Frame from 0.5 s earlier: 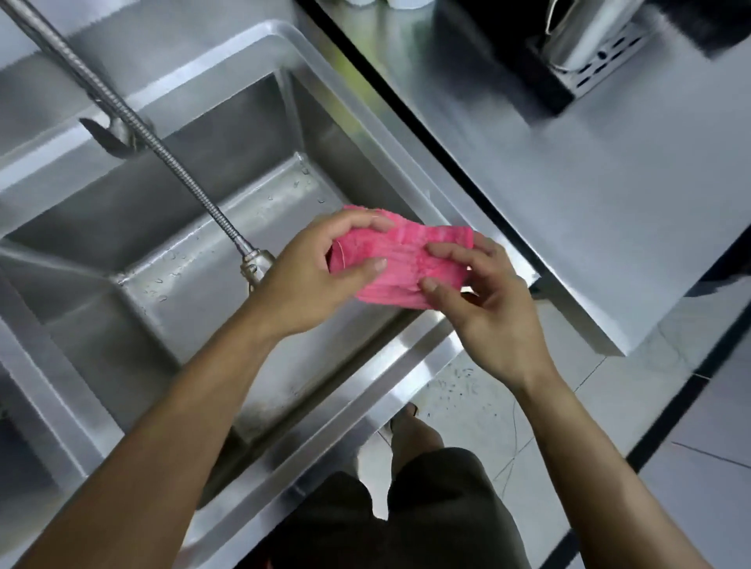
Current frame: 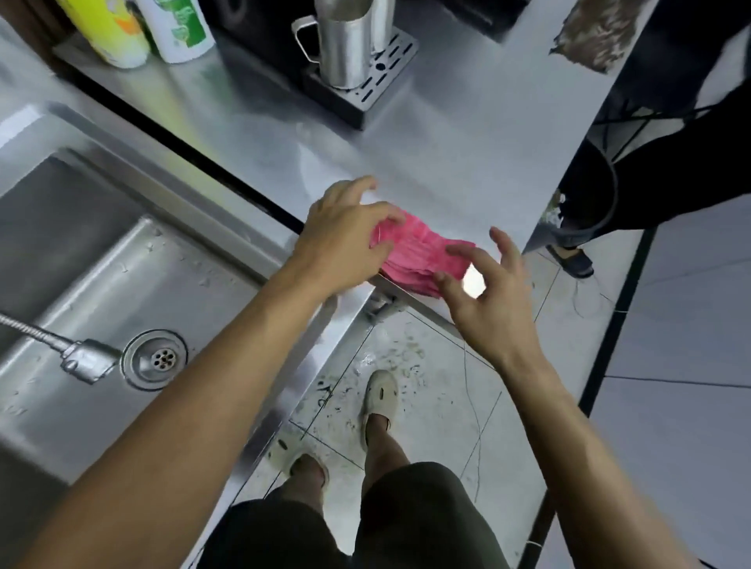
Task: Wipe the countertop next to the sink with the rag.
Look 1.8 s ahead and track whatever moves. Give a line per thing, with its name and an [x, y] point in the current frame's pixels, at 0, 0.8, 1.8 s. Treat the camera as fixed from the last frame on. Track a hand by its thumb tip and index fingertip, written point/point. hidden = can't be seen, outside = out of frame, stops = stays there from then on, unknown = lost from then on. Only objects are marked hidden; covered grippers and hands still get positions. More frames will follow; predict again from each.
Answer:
pink rag: [417, 256] [433, 250] [427, 237]
left hand: [392, 239]/[404, 219] [425, 248]/[425, 208] [418, 260]/[421, 247]
right hand: [445, 271]/[448, 247] [441, 278]/[447, 234] [446, 269]/[444, 264]

